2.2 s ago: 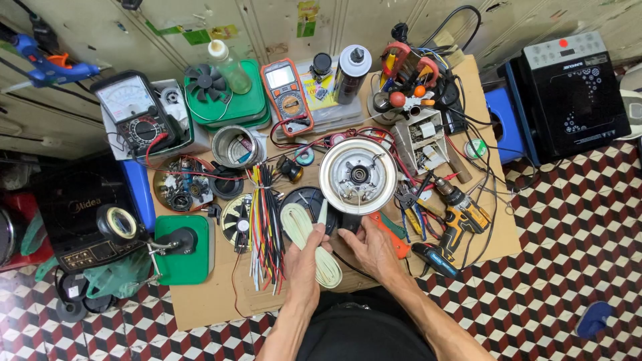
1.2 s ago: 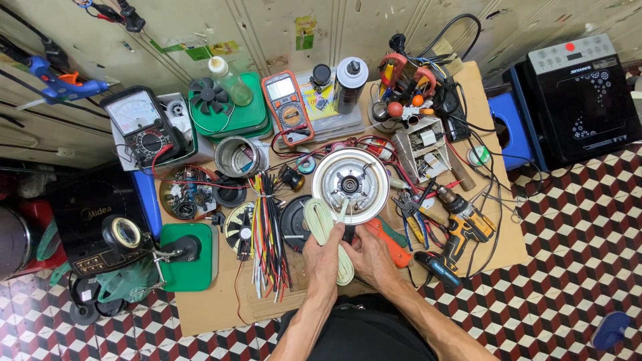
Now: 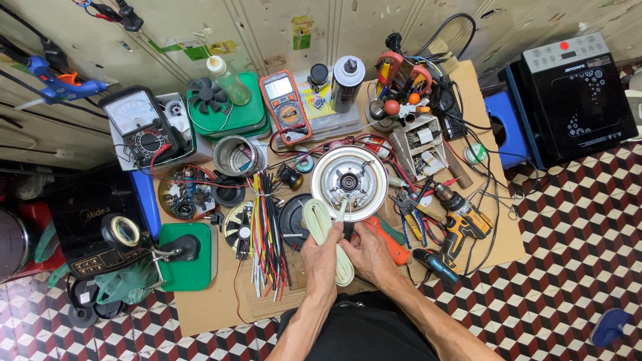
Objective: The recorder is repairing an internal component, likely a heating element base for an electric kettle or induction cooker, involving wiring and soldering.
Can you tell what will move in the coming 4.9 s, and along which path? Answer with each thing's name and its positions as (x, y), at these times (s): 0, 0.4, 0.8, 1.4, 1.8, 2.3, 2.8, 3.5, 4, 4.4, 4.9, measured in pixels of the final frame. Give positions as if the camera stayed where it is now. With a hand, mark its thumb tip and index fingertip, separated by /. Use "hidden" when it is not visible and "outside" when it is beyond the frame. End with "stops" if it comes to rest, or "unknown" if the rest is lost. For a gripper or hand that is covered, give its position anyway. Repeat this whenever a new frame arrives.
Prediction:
stainless steel electric kettle: (349, 185) (347, 185) (348, 184) (329, 176) stops
coiled bundle of white insulation sleeving: (326, 240) (320, 240) (325, 239) (298, 234) (286, 240) (307, 250) (314, 255) (322, 220) (320, 226) (284, 236) (287, 238)
red-handled scissors: (404, 72) (404, 72) (404, 72) (404, 72) (404, 72) (404, 72) (404, 72) (393, 63) (449, 45) (371, 165) (349, 219)
left hand: (336, 225)/(338, 222) (329, 223)/(333, 223) (334, 224)/(337, 223) (309, 218)/(312, 215) (297, 225)/(299, 226) (319, 234)/(322, 240) (325, 240)/(328, 241) (335, 202)/(339, 205) (319, 204)/(330, 203) (275, 216)/(288, 198) (302, 224)/(319, 215)
right hand: (339, 240)/(347, 231) (338, 241)/(346, 230) (339, 239)/(349, 231) (426, 218)/(430, 214) (411, 223)/(410, 220) (428, 225)/(431, 220) (430, 217)/(433, 212) (395, 66)/(397, 54) outside (510, 111)/(493, 115) (379, 174)/(372, 171)

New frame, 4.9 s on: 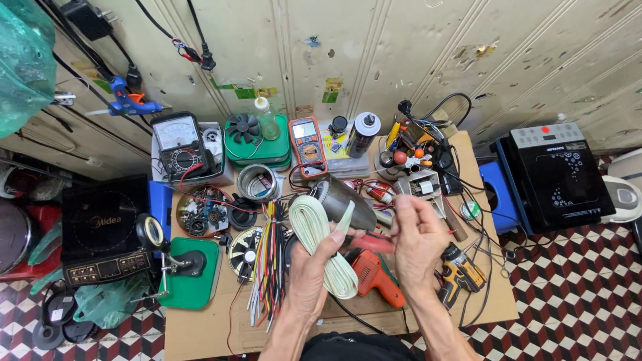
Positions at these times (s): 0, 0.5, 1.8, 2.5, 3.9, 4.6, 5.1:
coiled bundle of white insulation sleeving: (322, 246) (321, 251) (289, 264) (294, 265) (277, 251) (282, 276) (282, 279)
red-handled scissors: (369, 242) (330, 240) (357, 273) (358, 271) (328, 280) stops
left hand: (338, 234)/(350, 230) (344, 258)/(346, 251) (299, 254)/(303, 251) (304, 256)/(307, 253) (288, 258)/(294, 248) (290, 262)/(300, 258) (288, 263)/(300, 258)
right hand: (402, 202)/(395, 200) (339, 257)/(330, 237) (351, 302)/(357, 262) (355, 302)/(361, 262) (334, 294)/(357, 280) (330, 293)/(355, 273) (330, 302)/(355, 278)

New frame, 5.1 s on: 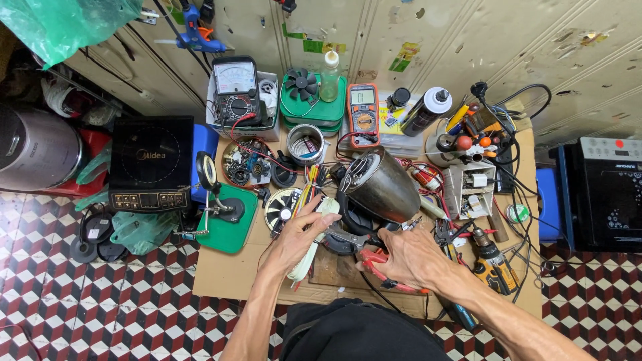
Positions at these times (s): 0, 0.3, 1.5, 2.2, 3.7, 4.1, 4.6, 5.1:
coiled bundle of white insulation sleeving: (313, 235) (312, 245) (285, 203) (301, 142) stops
red-handled scissors: (366, 247) (367, 250) (439, 231) (438, 238) stops
round black plastic base cover: (340, 236) (340, 236) (340, 236) (340, 236) (340, 236) (329, 260) (336, 257) (335, 258)
black power cord: (378, 294) (378, 294) (378, 294) (378, 294) (339, 267) (335, 259) (343, 257) (333, 256)
short piece of white insulation sleeve: hidden hidden hidden hidden (310, 255) (312, 250) (314, 244) (319, 235)
thin white wire sleeve: hidden hidden hidden hidden (328, 233) (329, 245) (338, 247) (330, 250)
left hand: (329, 218)/(338, 216) (329, 222)/(338, 222) (272, 177)/(279, 174) (308, 157)/(304, 160) (310, 243)/(314, 245) (314, 251)/(316, 252) (318, 245)/(318, 237) (315, 229)/(319, 227)
right hand: (363, 264)/(389, 247) (364, 271)/(396, 255) (431, 252)/(449, 249) (409, 254)/(411, 252) (339, 266)/(344, 267) (334, 264)/(339, 252) (338, 258)/(344, 249) (332, 260)/(334, 261)

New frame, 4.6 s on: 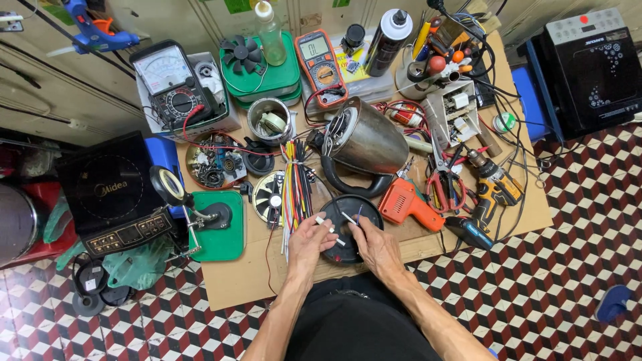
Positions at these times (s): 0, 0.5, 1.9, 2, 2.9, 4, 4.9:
black power cord: (357, 227) (347, 229) (337, 232) (337, 232) (337, 235) (348, 236) (353, 241)
short piece of white insulation sleeve: (323, 223) (326, 213) (324, 218) (325, 220) (328, 225) (336, 230) (341, 230)
left hand: (328, 223)/(325, 214) (319, 208)/(322, 204) (318, 212)/(322, 206) (320, 214)/(323, 208) (325, 221)/(330, 212) (334, 228)/(330, 218) (341, 230)/(341, 231)
right hand: (353, 229)/(355, 218) (348, 234)/(350, 233) (339, 236)/(337, 236) (339, 235)/(338, 237) (338, 236)/(337, 239) (348, 248)/(343, 232) (358, 247)/(359, 242)

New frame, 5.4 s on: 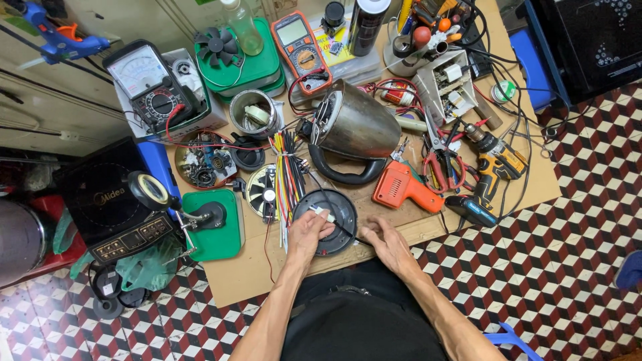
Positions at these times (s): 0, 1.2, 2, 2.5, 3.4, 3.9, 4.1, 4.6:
round black plastic base cover: (325, 222) (348, 228) (388, 218) (386, 224) (378, 222) (387, 220) (386, 220) (387, 233)
black power cord: (350, 234) (379, 227) (402, 229) (401, 234) (399, 230) (409, 235) (410, 235) (410, 257)
short piece of white insulation sleeve: (327, 216) (368, 219) (394, 222) (392, 227) (388, 224) (398, 226) (398, 226) (398, 241)
thin white wire sleeve: (312, 209) (329, 191) (355, 186) (353, 201) (347, 211) (360, 208) (362, 208) (370, 208)
left hand: (325, 211)/(328, 219) (360, 207)/(356, 199) (362, 194)/(360, 187) (365, 204)/(361, 202) (358, 212)/(357, 210) (370, 210)/(369, 208) (372, 211)/(369, 209) (381, 215)/(379, 212)
right hand: (368, 225)/(374, 218) (390, 236)/(382, 228) (403, 234)/(399, 227) (400, 239)/(402, 242) (402, 234)/(392, 228) (407, 233)/(400, 236) (407, 231)/(400, 237) (411, 217)/(422, 218)

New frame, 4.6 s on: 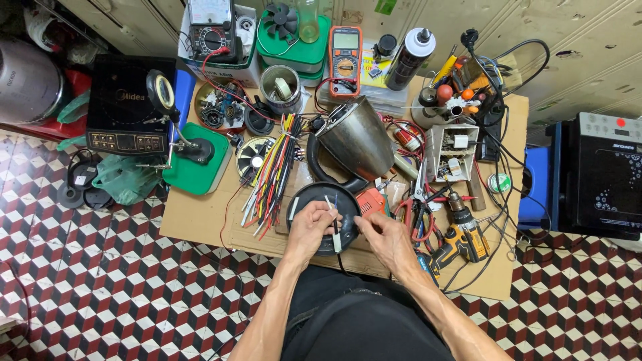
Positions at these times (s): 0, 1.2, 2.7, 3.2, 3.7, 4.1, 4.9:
round black plastic base cover: (324, 218) (343, 228) (332, 211) (339, 201) (340, 194) (336, 206) (329, 204)
black power cord: (340, 261) (350, 232) (336, 217) (345, 212) (348, 204) (340, 205) (340, 205)
thin white wire sleeve: (328, 202) (353, 214) (339, 201) (350, 199) (356, 184) (394, 155) (363, 185)
left hand: (334, 211)/(335, 210) (353, 226)/(360, 223) (340, 216)/(344, 212) (349, 208)/(350, 204) (355, 200)/(354, 198) (348, 206)/(348, 203) (344, 206)/(346, 204)
right hand: (357, 224)/(367, 233) (371, 218)/(364, 217) (342, 200)/(346, 189) (347, 189)/(346, 196) (353, 191)/(352, 193) (399, 149)/(397, 153) (365, 186)/(362, 175)

